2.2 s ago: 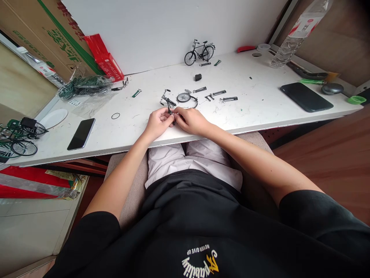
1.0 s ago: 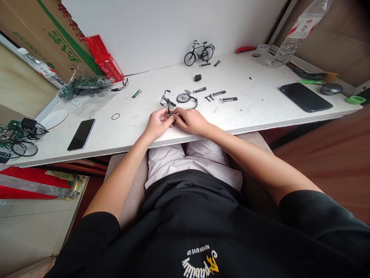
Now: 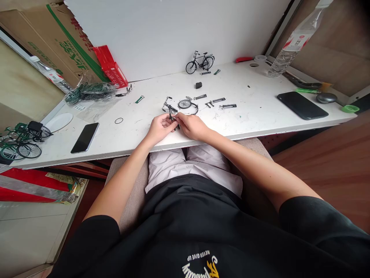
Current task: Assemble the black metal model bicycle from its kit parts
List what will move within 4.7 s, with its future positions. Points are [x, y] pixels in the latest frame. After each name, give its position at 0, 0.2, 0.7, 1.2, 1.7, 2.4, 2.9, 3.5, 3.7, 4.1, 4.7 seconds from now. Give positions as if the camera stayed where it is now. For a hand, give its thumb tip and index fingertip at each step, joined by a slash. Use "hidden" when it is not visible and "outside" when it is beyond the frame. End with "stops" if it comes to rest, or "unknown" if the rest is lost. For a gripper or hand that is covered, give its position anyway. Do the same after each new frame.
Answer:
partly assembled black model bicycle: [171, 114] [170, 115] [169, 112] [169, 111] [170, 109] [169, 108] [166, 105] [168, 107] [167, 106] [168, 106] [174, 108]
left hand: [179, 124]/[176, 120] [179, 122]/[176, 118] [177, 119]/[174, 115] [176, 119]/[174, 113] [176, 119]/[174, 114] [174, 114]/[173, 113] [171, 112]/[170, 110] [172, 113]/[171, 111] [171, 112]/[169, 110] [171, 112]/[170, 110] [176, 117]/[175, 114]
right hand: [178, 120]/[176, 121] [178, 120]/[175, 120] [180, 117]/[174, 113] [182, 114]/[176, 114] [177, 110]/[183, 118] [177, 109]/[182, 116] [177, 114]/[179, 118] [176, 112]/[180, 115] [176, 112]/[182, 117] [177, 109]/[182, 115] [183, 102]/[187, 111]

